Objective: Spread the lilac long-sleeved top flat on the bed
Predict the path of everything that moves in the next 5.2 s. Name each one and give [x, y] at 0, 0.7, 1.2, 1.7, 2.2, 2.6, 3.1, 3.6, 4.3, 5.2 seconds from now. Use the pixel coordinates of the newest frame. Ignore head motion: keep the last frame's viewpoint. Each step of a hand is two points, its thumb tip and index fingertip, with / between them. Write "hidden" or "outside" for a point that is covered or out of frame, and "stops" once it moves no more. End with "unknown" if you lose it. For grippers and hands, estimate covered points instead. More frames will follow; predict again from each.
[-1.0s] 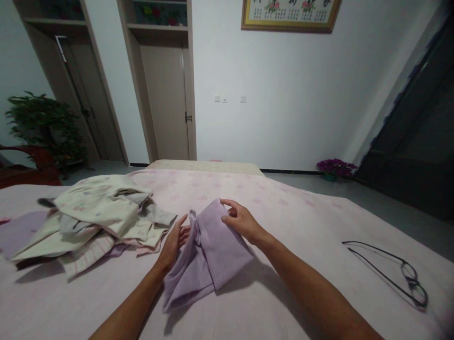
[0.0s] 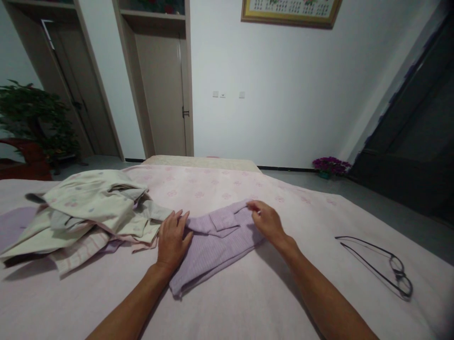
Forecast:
lilac long-sleeved top: [213, 245] [212, 244] [211, 251] [122, 208] [113, 206] stops
left hand: [188, 230]/[188, 214] [159, 216]/[163, 215] [180, 205]/[185, 212] [87, 170]/[72, 163] [150, 237]/[151, 219] [168, 252]/[172, 239] [168, 254]/[173, 241] [168, 255]/[173, 241] [168, 251]/[174, 241] [166, 249]/[173, 242]
right hand: [258, 214]/[249, 205] [263, 230]/[262, 232] [268, 215]/[268, 211] [266, 217]/[265, 213] [275, 250]/[269, 237] [276, 246]/[270, 236] [278, 242]/[272, 235] [278, 240]/[272, 234] stops

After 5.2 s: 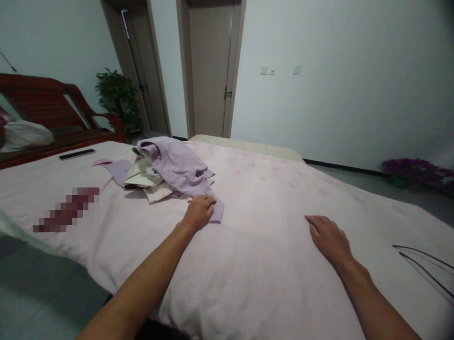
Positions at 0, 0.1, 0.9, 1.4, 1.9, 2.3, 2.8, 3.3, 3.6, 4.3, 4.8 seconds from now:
left hand: [213, 206]/[218, 202] [212, 206]/[217, 202] [211, 205]/[217, 203] [212, 205]/[216, 203] [212, 205]/[216, 204] [212, 205]/[216, 204] [211, 207]/[215, 206] [211, 210]/[215, 208] [211, 210]/[215, 208] [209, 210]/[213, 206] [186, 192]/[180, 183]
right hand: [315, 225]/[307, 218] [314, 225]/[307, 219] [315, 226]/[307, 219] [315, 227]/[307, 219] [316, 227]/[308, 219] [317, 227]/[308, 219] [318, 231]/[309, 222] [319, 236]/[310, 226] stops

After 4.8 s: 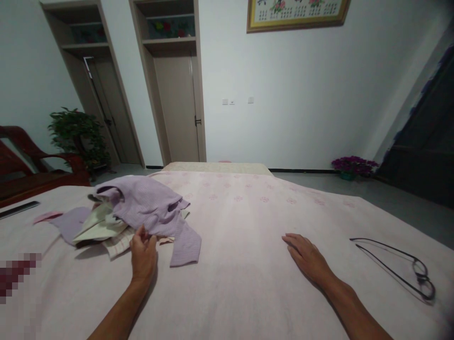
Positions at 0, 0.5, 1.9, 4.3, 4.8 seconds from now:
lilac long-sleeved top: [148, 206] [148, 206] [148, 206] [148, 206] [184, 240]
pile of pale clothes: [104, 228] [104, 228] [104, 228] [115, 217] [115, 217]
left hand: [155, 234]/[147, 225] [148, 229]/[145, 226] [148, 226]/[139, 219] [101, 170]/[104, 168] [171, 217]/[171, 214]

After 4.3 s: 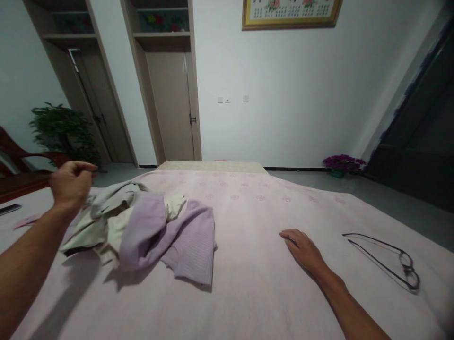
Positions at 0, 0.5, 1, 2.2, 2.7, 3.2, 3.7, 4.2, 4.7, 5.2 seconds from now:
lilac long-sleeved top: [176, 236] [181, 241] [186, 234] [230, 256] [230, 256] [230, 256] [230, 256] [233, 254] [257, 243] [242, 236]
pile of pale clothes: [103, 222] [103, 222] [103, 222] [123, 219] [122, 221] [124, 221] [118, 220] stops
left hand: [89, 170]/[93, 168] [167, 218]/[166, 215] [189, 197]/[190, 195] [174, 225]/[171, 209] [153, 204]/[153, 196] [121, 194]/[111, 185] [179, 226]/[182, 216] [216, 231]/[217, 232] [228, 249]/[229, 242] [181, 227]/[182, 223]
right hand: [288, 241]/[280, 236] [288, 240]/[280, 236] [289, 240]/[281, 236] [289, 241]/[280, 236] [288, 241]/[280, 237] [288, 241]/[280, 236] [287, 240]/[280, 236] [248, 264]/[244, 243] [308, 229]/[304, 222] [314, 232]/[312, 222]

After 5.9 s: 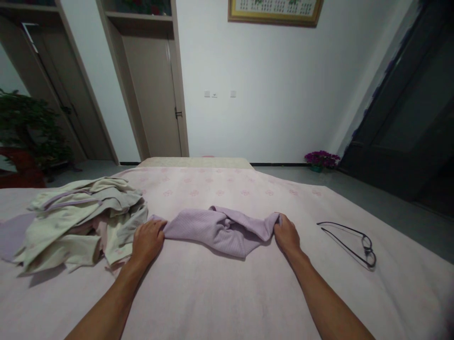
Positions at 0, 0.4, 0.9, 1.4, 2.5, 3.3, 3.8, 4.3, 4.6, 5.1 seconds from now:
lilac long-sleeved top: [221, 231] [220, 231] [219, 231] [219, 231] [225, 231] [218, 229] [211, 213] [210, 235] stops
left hand: [160, 230]/[167, 223] [160, 227]/[166, 222] [159, 227]/[165, 222] [160, 227]/[165, 222] [179, 232]/[181, 227] [168, 209]/[169, 212] unknown
right hand: [279, 224]/[276, 217] [275, 225]/[272, 222] [273, 225]/[271, 222] [273, 224]/[271, 222] [283, 220]/[282, 208] [259, 202]/[255, 203] [278, 166]/[277, 168] [266, 204]/[266, 206] [273, 214]/[275, 216] [278, 200]/[275, 195]

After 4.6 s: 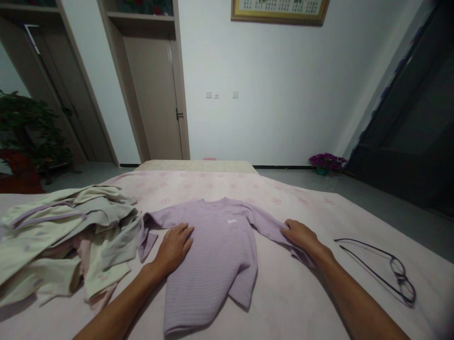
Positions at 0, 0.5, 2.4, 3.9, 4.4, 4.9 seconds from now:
lilac long-sleeved top: [211, 257] [211, 257] [216, 257] [216, 250] [216, 246] [216, 251]
left hand: [191, 239]/[194, 229] [190, 238]/[193, 229] [136, 237]/[134, 238] [179, 207]/[177, 208] [181, 201]/[180, 200] [164, 215]/[167, 210]
right hand: [283, 229]/[284, 230] [288, 212]/[284, 206] [259, 257]/[250, 255] [244, 200]/[245, 198] [244, 196]/[246, 197] [222, 223]/[226, 212]

